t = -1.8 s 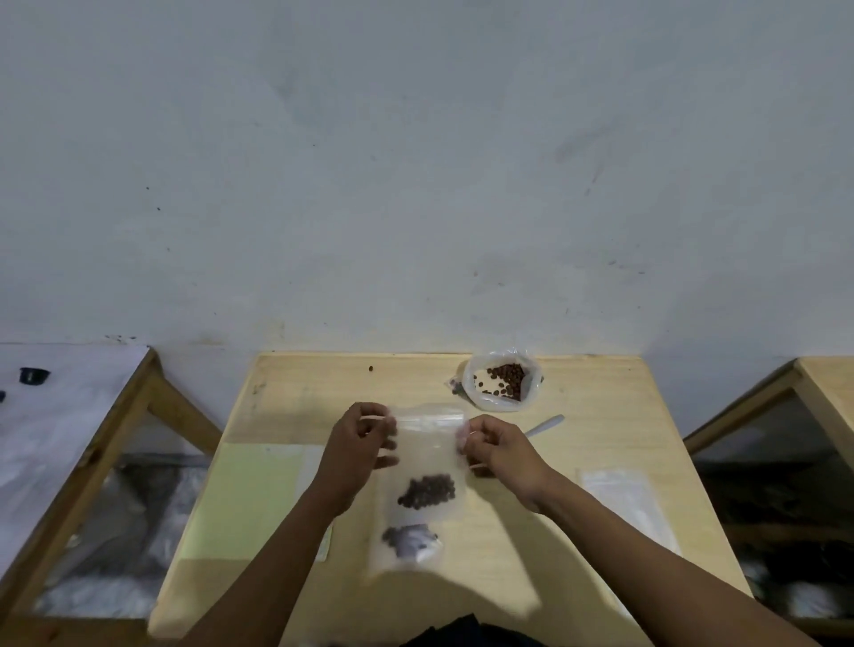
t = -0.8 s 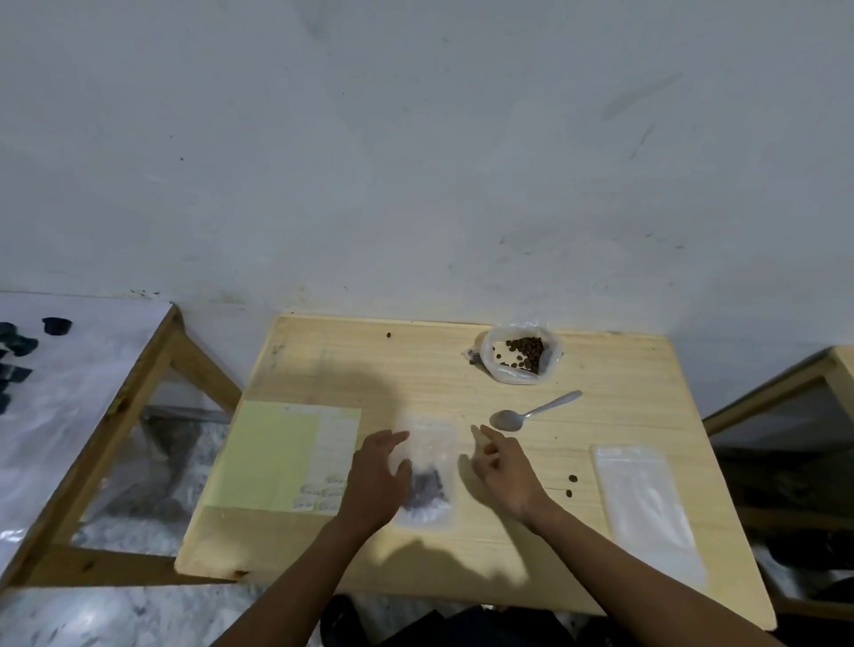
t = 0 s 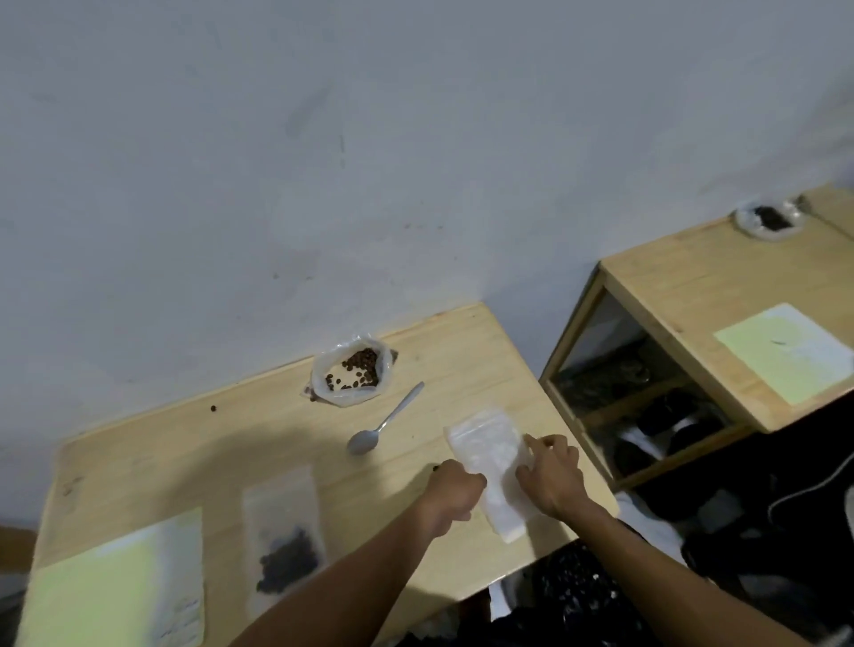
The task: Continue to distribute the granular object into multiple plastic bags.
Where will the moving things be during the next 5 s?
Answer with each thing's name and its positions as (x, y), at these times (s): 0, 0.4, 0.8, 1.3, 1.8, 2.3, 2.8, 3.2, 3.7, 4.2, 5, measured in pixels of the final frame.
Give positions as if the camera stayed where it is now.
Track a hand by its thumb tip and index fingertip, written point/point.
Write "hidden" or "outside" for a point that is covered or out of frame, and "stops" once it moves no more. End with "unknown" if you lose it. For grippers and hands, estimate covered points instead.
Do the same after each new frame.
clear zip bag: (496, 470) (471, 427) (322, 412) (228, 405) (269, 398) (292, 407) (302, 423) (293, 422) (290, 431) (242, 440) (234, 427)
metal spoon: (383, 423) (383, 423) (383, 423) (383, 423) (383, 423) (383, 423) (383, 423) (383, 423) (383, 423) (380, 425) (364, 352)
left hand: (482, 482)/(478, 483) (445, 433)/(438, 413) (317, 389)/(331, 378) (295, 366)/(295, 368) (315, 372)/(316, 374) (321, 401)/(320, 411) (329, 424)/(326, 392) (325, 417)/(311, 379) (348, 436)/(301, 383) (292, 443)/(254, 410) (287, 440)/(254, 416)
right hand: (523, 466)/(530, 435) (497, 423)/(506, 426) (399, 361)/(392, 356) (295, 386)/(290, 387) (327, 376)/(312, 384) (359, 377)/(356, 397) (361, 374)/(346, 380) (361, 374)/(345, 376) (359, 386)/(344, 398) (401, 421)/(386, 416) (401, 359)/(381, 353)

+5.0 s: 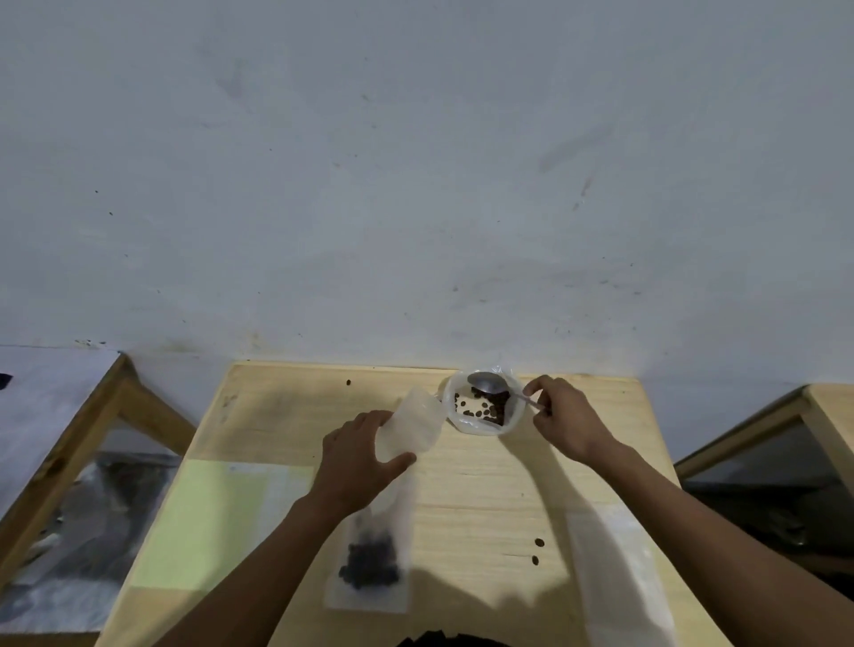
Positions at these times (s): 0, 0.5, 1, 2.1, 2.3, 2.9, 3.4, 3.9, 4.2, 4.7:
clear zip bag: (406, 434) (459, 441) (477, 443) (447, 414) (444, 413) (465, 440) (467, 445) (444, 427) (440, 416) (424, 417)
metal spoon: (511, 392) (523, 378) (510, 410) (500, 371) (502, 363) (519, 393) (497, 411) (520, 388) (501, 374) (512, 372)
left hand: (418, 450)/(392, 413) (460, 469)/(447, 418) (477, 468)/(468, 418) (448, 429)/(434, 388) (446, 428)/(431, 391) (461, 466)/(453, 416) (462, 469)/(454, 411) (444, 448)/(434, 405) (441, 432)/(428, 394) (429, 434)/(412, 399)
right hand: (545, 414)/(526, 399) (539, 395)/(531, 376) (542, 418)/(527, 416) (533, 365)/(518, 368) (539, 356)/(523, 358) (546, 406)/(536, 397) (525, 423)/(511, 415) (570, 397)/(554, 391) (546, 369)/(529, 369) (567, 357)/(553, 356)

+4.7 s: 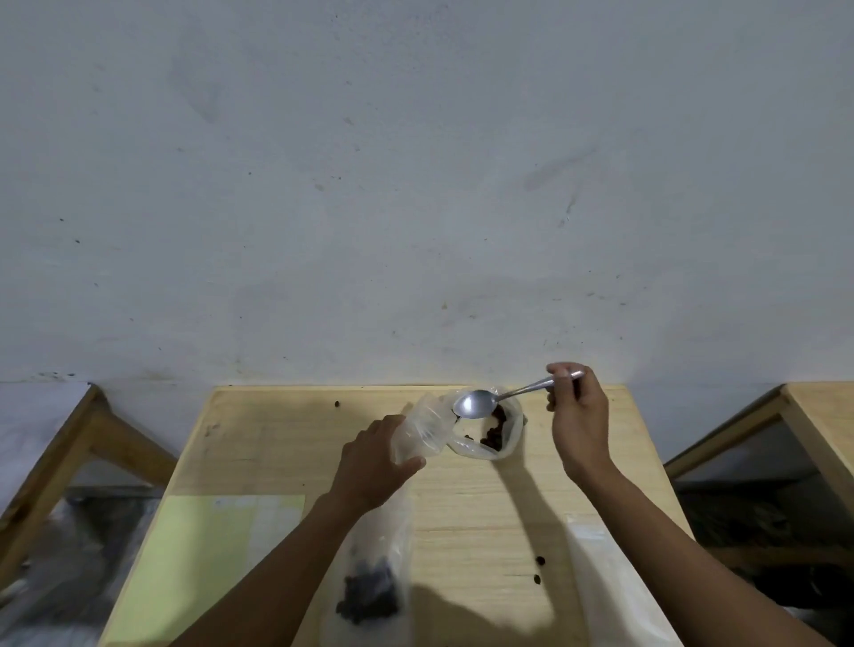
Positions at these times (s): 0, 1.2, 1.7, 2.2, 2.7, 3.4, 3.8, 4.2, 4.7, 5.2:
clear zip bag: (418, 438) (442, 433) (454, 445) (469, 455) (450, 445) (429, 470) (391, 500) (374, 573) (363, 583) (377, 590)
metal spoon: (510, 394) (517, 498) stops
left hand: (424, 456)/(405, 420) (450, 453)/(426, 411) (429, 435)/(427, 424) (429, 419)/(425, 424) (436, 427)/(433, 433) (397, 427)/(400, 434) (349, 441)/(352, 443) (353, 568)/(342, 533) (353, 584)/(333, 539) (466, 530)/(476, 519)
right hand: (560, 371)/(546, 371) (502, 423)/(502, 429) (478, 411)/(475, 411) (479, 417)/(479, 427) (458, 430)/(463, 434) (452, 432)/(460, 439) (429, 497)/(423, 493) (414, 574)/(422, 539) (384, 603)/(390, 570) (571, 551)/(583, 512)

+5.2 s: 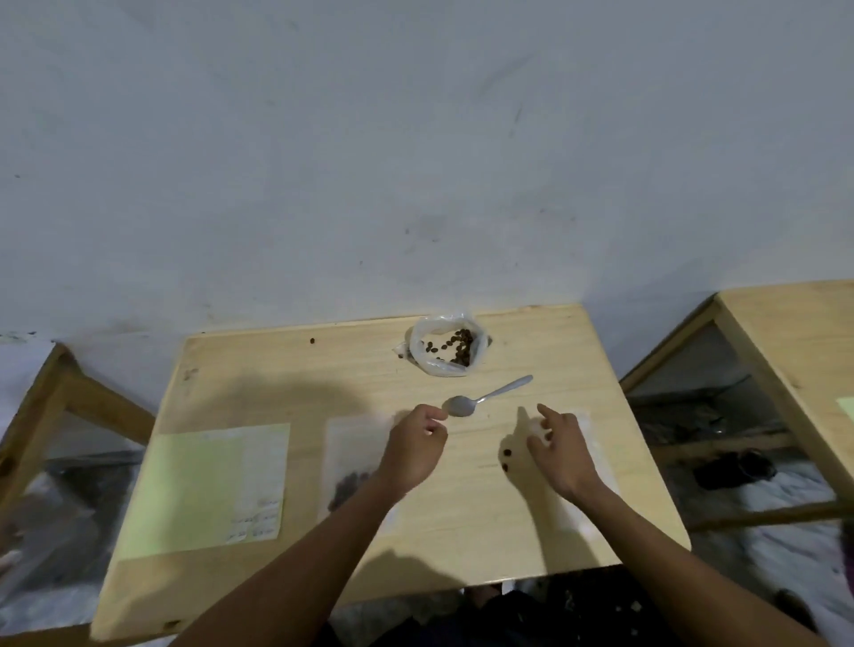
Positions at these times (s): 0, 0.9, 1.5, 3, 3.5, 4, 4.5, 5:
clear zip bag: (584, 467) (558, 428) (422, 361) (436, 386) (435, 389) (433, 380) (432, 381) (388, 360)
left hand: (439, 429)/(447, 420) (523, 421)/(519, 402) (412, 335)/(403, 334) (426, 370)/(421, 380) (422, 395)/(416, 366) (459, 412)/(417, 348) (436, 413)/(413, 365) (396, 384)/(366, 349)
right hand: (531, 438)/(540, 408) (584, 416)/(586, 425) (440, 349)/(433, 344) (442, 378)/(448, 392) (463, 359)/(463, 370) (467, 343)/(452, 351) (464, 353)/(454, 368) (498, 396)/(483, 390)

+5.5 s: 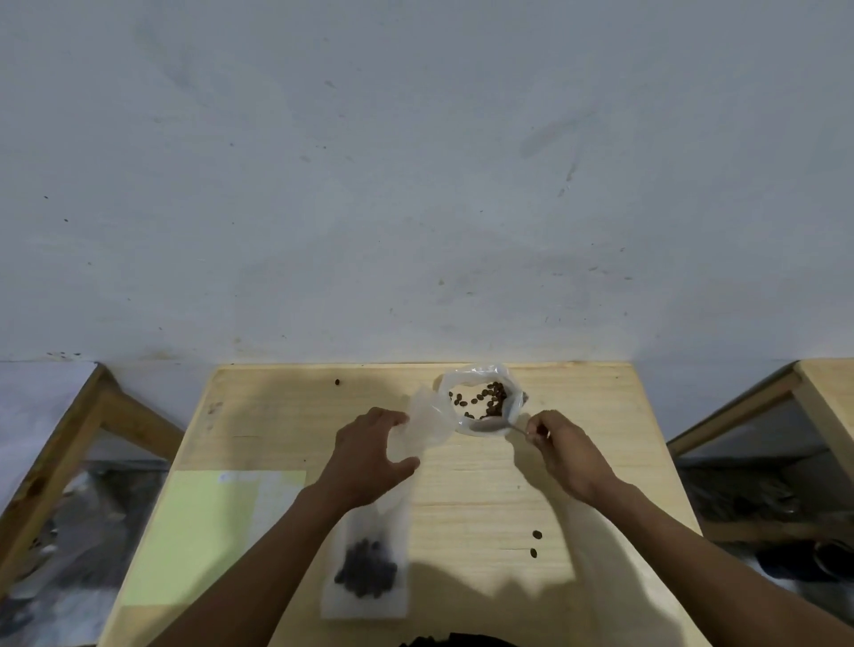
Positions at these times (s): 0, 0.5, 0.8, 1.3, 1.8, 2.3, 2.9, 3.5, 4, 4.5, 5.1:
clear zip bag: (419, 430) (469, 438) (473, 440) (485, 455) (450, 425) (443, 419) (453, 418) (466, 435) (479, 446) (458, 425) (466, 409)
metal spoon: (512, 426) (509, 394) (519, 382) (520, 419) (532, 400) (523, 413) (506, 387) (531, 393) (513, 423) (542, 389) (516, 379)
left hand: (420, 456)/(405, 414) (455, 465)/(458, 425) (457, 463)/(461, 423) (464, 467)/(471, 429) (443, 450)/(438, 407) (434, 445)/(425, 400) (448, 440)/(439, 397) (454, 462)/(453, 417) (464, 473)/(466, 428) (451, 448)/(446, 406) (464, 432)/(451, 388)
right hand: (536, 435)/(532, 440) (525, 401)/(525, 394) (543, 387)/(532, 380) (561, 411)/(539, 420) (581, 383)/(555, 396) (579, 402)/(555, 411) (537, 371)/(517, 379) (558, 401)/(541, 391) (554, 422)/(528, 429) (600, 375)/(572, 387) (543, 356)/(527, 369)

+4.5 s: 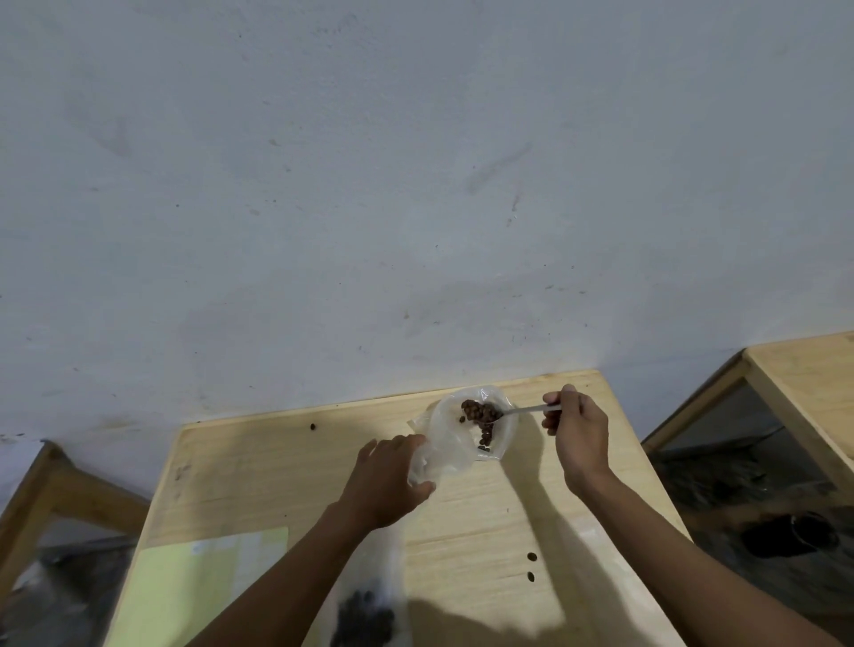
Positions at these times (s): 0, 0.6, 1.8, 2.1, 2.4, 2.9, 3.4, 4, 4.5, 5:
clear zip bag: (439, 455) (445, 439) (411, 457) (425, 451) (444, 448) (448, 454) (441, 456) (433, 460) (426, 481) (375, 510)
metal spoon: (515, 411) (487, 406) (510, 486) (507, 493) stops
left hand: (435, 481)/(425, 438) (445, 462)/(428, 418) (426, 480)/(399, 437) (437, 479)/(410, 431) (456, 472)/(429, 418) (422, 445)/(415, 425) (431, 426)/(428, 430) (410, 433)/(403, 441) (399, 441)/(392, 451) (333, 477)/(325, 468)
right hand: (569, 388)/(545, 403) (512, 378)/(498, 392) (549, 451)/(546, 468) (531, 441)/(536, 443) (463, 434)/(467, 414) (469, 425)/(469, 425) (448, 431)/(453, 432) (451, 433)/(459, 436) (440, 440)/(470, 445) (407, 510)/(407, 506)

